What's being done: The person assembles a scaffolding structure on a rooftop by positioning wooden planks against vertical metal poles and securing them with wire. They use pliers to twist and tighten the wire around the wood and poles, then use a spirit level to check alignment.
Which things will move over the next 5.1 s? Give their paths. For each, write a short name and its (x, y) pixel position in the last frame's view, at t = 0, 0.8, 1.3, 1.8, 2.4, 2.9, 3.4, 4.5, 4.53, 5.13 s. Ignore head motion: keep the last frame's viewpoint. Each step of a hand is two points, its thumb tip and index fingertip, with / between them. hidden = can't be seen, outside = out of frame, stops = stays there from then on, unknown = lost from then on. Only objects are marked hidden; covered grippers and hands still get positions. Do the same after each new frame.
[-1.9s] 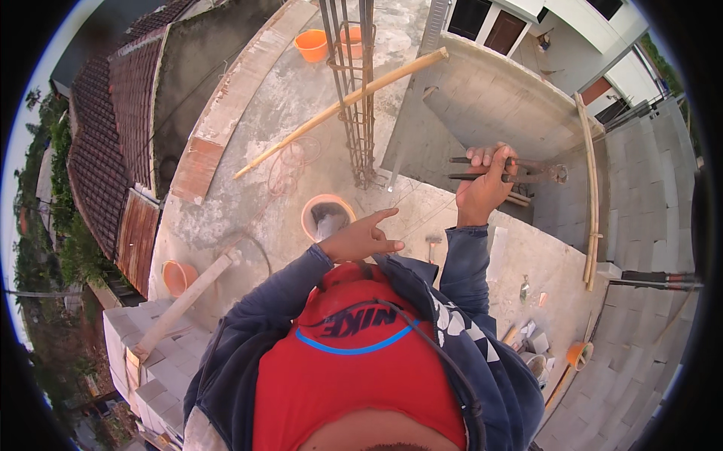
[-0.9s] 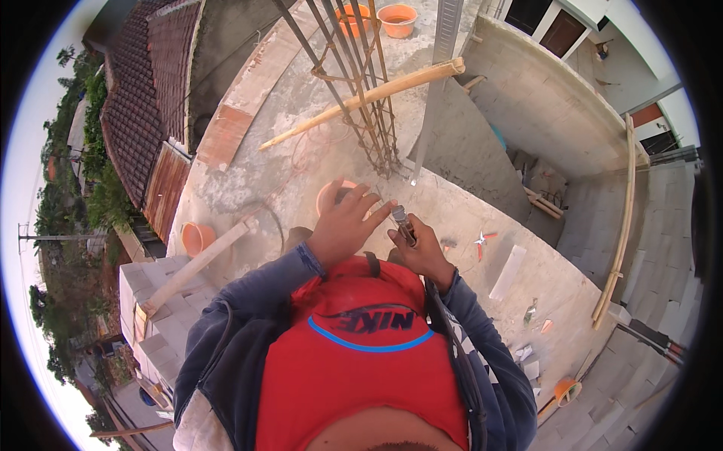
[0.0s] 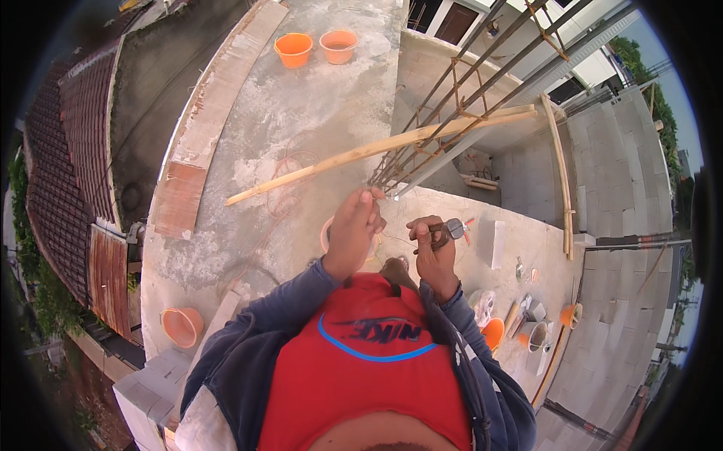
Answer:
metal pincer pliers: (445, 232) (485, 207) (476, 193) (377, 224) (367, 255) (450, 259) (442, 200) (573, 104) (574, 103) (549, 114)
thin tie wire: (390, 235) (450, 206) (447, 193) (347, 185) (301, 166) (320, 157) (427, 165) hidden hidden hidden
tapered wooden stick: (373, 148) (373, 148) (373, 148) (373, 148) (373, 148) (373, 148) (373, 148) (448, 142) (449, 141) (438, 133)
left hand: (365, 193)/(381, 196) (446, 210)/(442, 229) (438, 194)/(441, 211) (252, 114)/(266, 130) (227, 95)/(227, 109) (254, 94)/(258, 108) (428, 150)/(438, 160) (395, 155)/(401, 141) (395, 156)/(402, 141) (387, 152)/(390, 145)
right hand: (414, 226)/(412, 220) (458, 204)/(459, 199) (449, 198)/(447, 191) (381, 238)/(371, 229) (382, 258)/(380, 242) (429, 263)/(433, 245) (440, 206)/(441, 190) (555, 80)/(573, 97) (554, 79)/(571, 97) (557, 77)/(566, 94)

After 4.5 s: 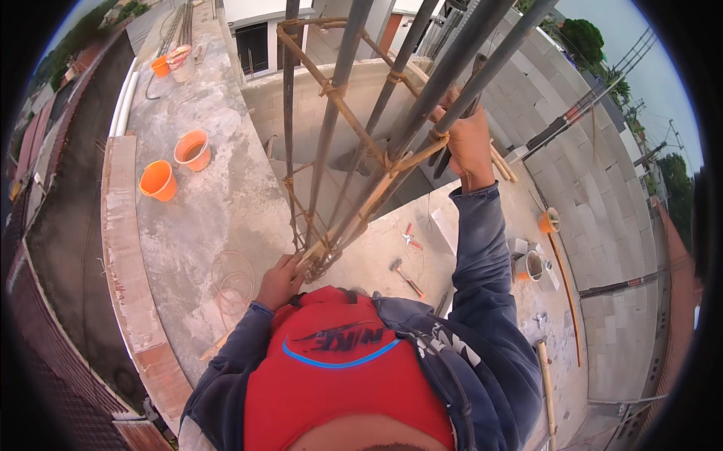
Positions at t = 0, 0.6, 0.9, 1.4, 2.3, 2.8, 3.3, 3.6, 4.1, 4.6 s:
metal pincer pliers: (463, 118) (438, 157) (443, 158) (442, 81) (474, 169) (410, 251) (424, 239) (389, 270) (424, 371) (425, 362)
light gray concrete block: (444, 227) (444, 227) (444, 227) (444, 227) (444, 227) (444, 227) (444, 227) (444, 227) (436, 229) (431, 219)
tapered wooden stick: (345, 225) (316, 229) (310, 232) (291, 220) (254, 300) stops
left hand: (305, 274)/(302, 254) (296, 273)/(294, 261) (306, 277)/(297, 262) (300, 279)/(286, 252) (296, 312)/(278, 303) (418, 246)/(423, 252) (422, 218)/(429, 232) (394, 264)/(396, 277) (422, 366)/(425, 374) (443, 330)/(449, 337)
right hand: (422, 104)/(455, 109) (426, 101)/(447, 111) (427, 101)/(443, 111) (409, 111)/(420, 104) (455, 172)/(457, 176) (421, 269)/(419, 251) (442, 262)/(439, 245) (449, 247)/(451, 237) (439, 240)/(450, 225) (441, 229)/(440, 211)

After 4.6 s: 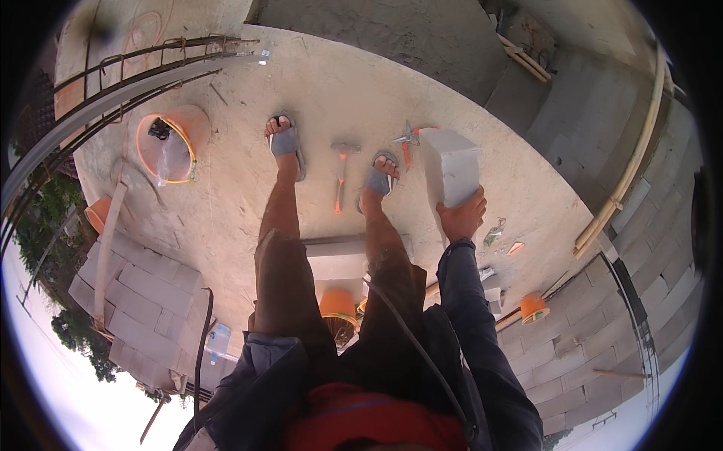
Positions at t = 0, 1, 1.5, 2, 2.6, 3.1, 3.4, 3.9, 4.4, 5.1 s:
metal pincer pliers: (227, 293) (245, 285) (240, 279) (235, 273) (234, 270) (228, 262) (219, 242) (226, 286) (261, 398) outside
light gray concrete block: (452, 175) (293, 47) (287, 46) (289, 48) stops
left hand: (281, 288)/(282, 296) (250, 279)/(253, 291) (246, 276)/(248, 289) (242, 270)/(243, 284) (241, 268)/(242, 281) (235, 259)/(236, 270) (224, 238)/(226, 250) (245, 271)/(256, 256) (254, 393)/(261, 381) (119, 399)/(122, 385)
right hand: (442, 204)/(479, 185) (310, 62)/(303, 27) (298, 68)/(291, 27) (297, 67)/(291, 30) (296, 68)/(289, 30) (286, 71)/(290, 29) (281, 148)/(284, 139) (223, 295)/(222, 270) (252, 418)/(233, 389) outside

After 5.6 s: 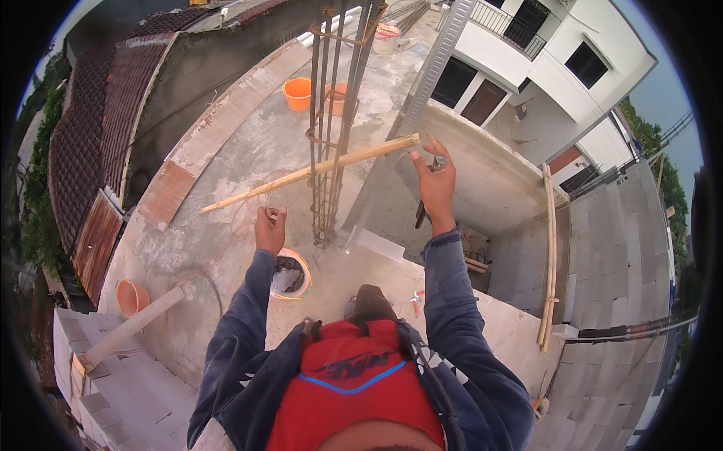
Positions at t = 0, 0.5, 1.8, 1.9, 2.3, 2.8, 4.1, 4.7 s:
metal pincer pliers: (430, 186) (418, 176) (410, 180) (410, 180) (412, 181) (417, 184) (374, 213) (361, 242)
thin tie wire: hidden hidden hidden hidden hidden hidden (327, 188) (354, 219)
tapered wooden stick: (314, 169) (327, 172) (332, 174) (331, 174) (332, 175) (308, 174) (320, 172) (320, 172)
left hand: (284, 211)/(275, 212) (291, 201)/(276, 185) (298, 194)/(287, 179) (298, 193)/(287, 179) (297, 194)/(291, 180) (303, 194)/(298, 179) (286, 190)/(282, 200) (348, 217)/(343, 229)
right hand: (415, 155)/(429, 139) (399, 161)/(415, 148) (407, 159)/(420, 152) (407, 158)/(419, 151) (409, 158)/(422, 153) (419, 162)/(430, 154) (364, 193)/(364, 194) (364, 221)/(361, 220)

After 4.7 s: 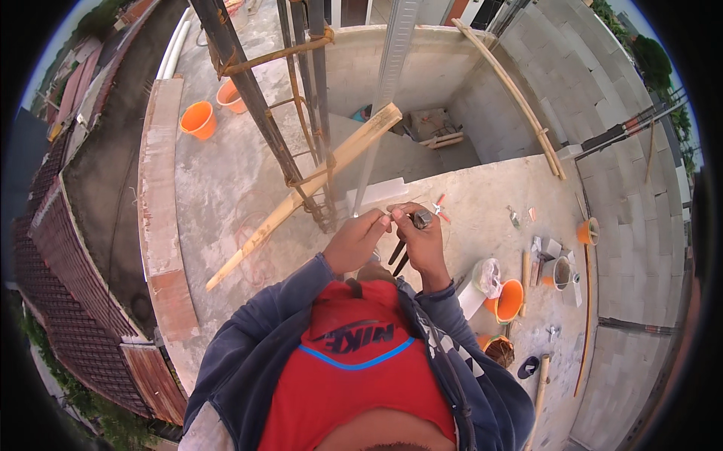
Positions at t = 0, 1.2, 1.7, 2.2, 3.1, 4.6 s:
metal pincer pliers: (411, 231) (456, 203) (475, 220) (467, 222) (457, 121) (407, 120)
thin tie wire: (387, 215) (425, 203) (425, 222) (444, 242) (416, 125) (382, 133)
left hand: (383, 220)/(383, 231) (409, 212)/(404, 213) (392, 243)/(393, 241) (424, 275)/(422, 265) (395, 138)/(391, 126) (350, 148)/(356, 154)
right hand: (399, 211)/(393, 210) (445, 202)/(442, 197) (461, 214)/(456, 205) (461, 191)/(444, 190) (433, 121)/(428, 119) (390, 123)/(389, 125)

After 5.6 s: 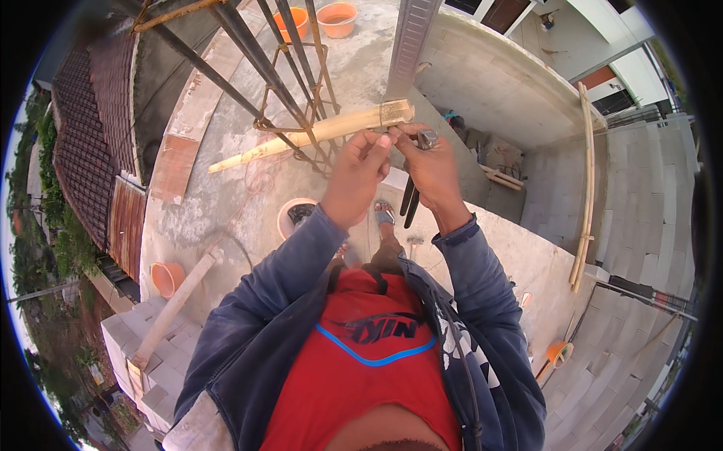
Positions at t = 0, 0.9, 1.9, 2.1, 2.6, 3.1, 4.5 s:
metal pincer pliers: (420, 158) (431, 167) (445, 131) (436, 132) (443, 136) (463, 139) (436, 169)
thin tie wire: (384, 122) (390, 128) (389, 116) (389, 115) (395, 118) (411, 118) (399, 123)
left hand: (387, 140)/(390, 146) (389, 144)/(386, 146) (393, 141)/(390, 139) (395, 139)/(392, 138) (400, 138)/(398, 140) (413, 139)/(409, 139) (401, 147)/(398, 150)
right hand: (395, 135)/(393, 133) (396, 155)/(400, 149) (405, 119)/(419, 101) (403, 127)/(412, 113) (409, 126)/(420, 114) (423, 124)/(432, 114) (409, 157)/(414, 150)

